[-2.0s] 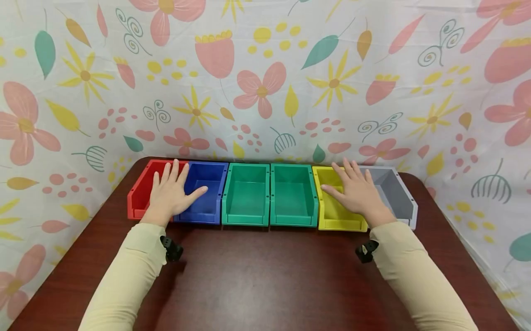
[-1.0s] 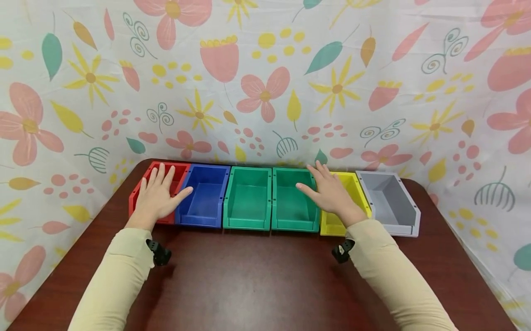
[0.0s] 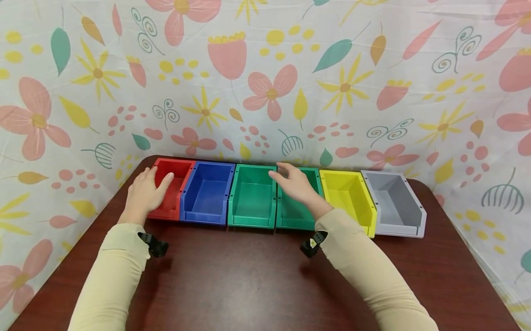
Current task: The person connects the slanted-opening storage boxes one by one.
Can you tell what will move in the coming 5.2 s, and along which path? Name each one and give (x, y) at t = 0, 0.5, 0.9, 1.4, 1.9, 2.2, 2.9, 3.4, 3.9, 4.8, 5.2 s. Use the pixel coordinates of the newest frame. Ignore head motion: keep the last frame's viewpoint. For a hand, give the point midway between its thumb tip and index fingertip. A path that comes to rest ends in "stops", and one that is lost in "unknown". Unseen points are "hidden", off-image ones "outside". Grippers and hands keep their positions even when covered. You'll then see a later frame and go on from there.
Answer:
red storage box: (167, 189) (167, 189) (164, 188) (155, 188) stops
blue storage box: (208, 192) (208, 192) (208, 192) (199, 193) (200, 193) (201, 194) (202, 193) (201, 193) (201, 191) (197, 186) (199, 185)
left hand: (171, 170) (159, 173) (152, 180) (144, 180) (144, 181) (146, 181) (146, 181) (179, 178) (190, 183) (146, 180) (145, 179)
right hand: (281, 167) (259, 168) (243, 167) (229, 170) (227, 186) (229, 184) (231, 182) (228, 184) (228, 181) (214, 170) (185, 181)

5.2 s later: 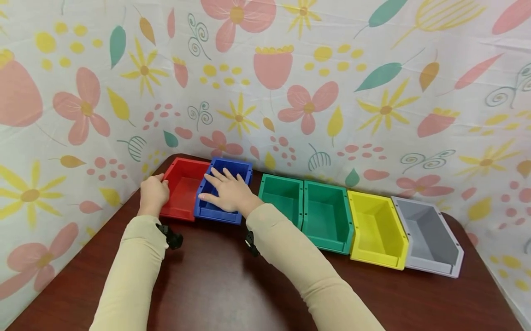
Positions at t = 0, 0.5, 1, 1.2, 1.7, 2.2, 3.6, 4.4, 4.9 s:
green storage box: (279, 205) (279, 205) (279, 205) (279, 205) (279, 205) (279, 205) (279, 205) (269, 201) (269, 197)
left hand: (172, 177) (172, 176) (171, 176) (172, 176) (171, 177) (196, 168) (216, 177) stops

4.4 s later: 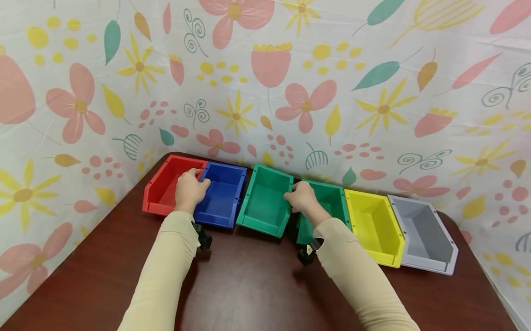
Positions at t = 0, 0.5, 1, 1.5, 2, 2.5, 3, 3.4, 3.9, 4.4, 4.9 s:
red storage box: (173, 186) (173, 186) (173, 186) (173, 186) (173, 186) (173, 186) (177, 186) (184, 185) stops
green storage box: (266, 200) (267, 196) (267, 196) (267, 195) (265, 194) (267, 193) (270, 192) (274, 192) (274, 194) hidden hidden
right hand: (296, 194) (299, 188) (299, 188) (298, 187) (298, 185) (298, 183) (299, 184) (305, 184) (264, 175) unknown

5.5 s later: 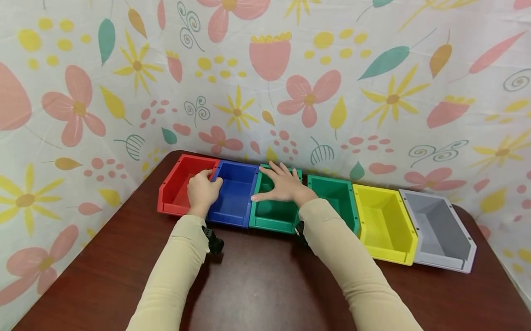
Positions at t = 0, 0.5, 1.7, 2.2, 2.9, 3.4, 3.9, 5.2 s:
green storage box: (332, 209) (332, 209) (332, 209) (332, 209) (316, 208) (313, 208) (314, 209) (321, 203)
left hand: (224, 174) (224, 173) (218, 173) (242, 175) (257, 188) stops

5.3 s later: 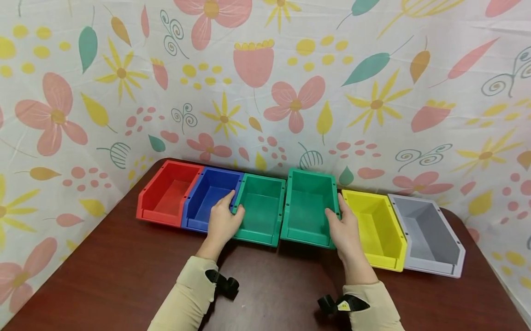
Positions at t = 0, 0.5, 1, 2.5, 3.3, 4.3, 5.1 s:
right hand: (344, 200) (344, 198) (330, 197) (298, 191) unknown

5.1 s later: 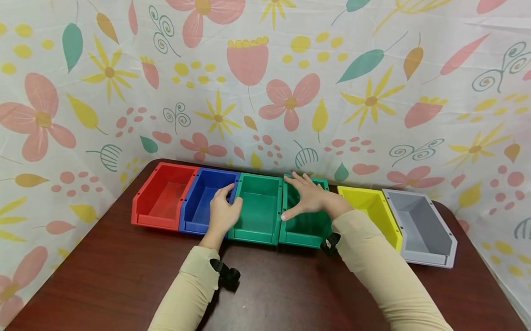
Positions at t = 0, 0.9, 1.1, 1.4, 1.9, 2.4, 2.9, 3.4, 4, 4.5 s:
red storage box: (163, 195) (163, 195) (163, 195) (163, 195) (163, 195) (163, 195) (157, 193) stops
blue storage box: (209, 201) (209, 201) (209, 201) (209, 201) (209, 201) (209, 201) (202, 199) stops
green storage box: (256, 209) (256, 208) (257, 208) (257, 208) (257, 208) (255, 207) (248, 204) stops
green storage box: hidden (304, 212) (304, 212) (304, 212) (304, 214) (304, 214) (294, 210) stops
yellow storage box: (369, 221) (369, 221) (369, 221) (369, 221) (369, 221) (369, 221) (369, 221) (367, 224) (350, 217) (348, 217)
left hand: (245, 190) (245, 190) (245, 190) (245, 190) (246, 190) (244, 190) (236, 187) (232, 186) (250, 190) (274, 201)

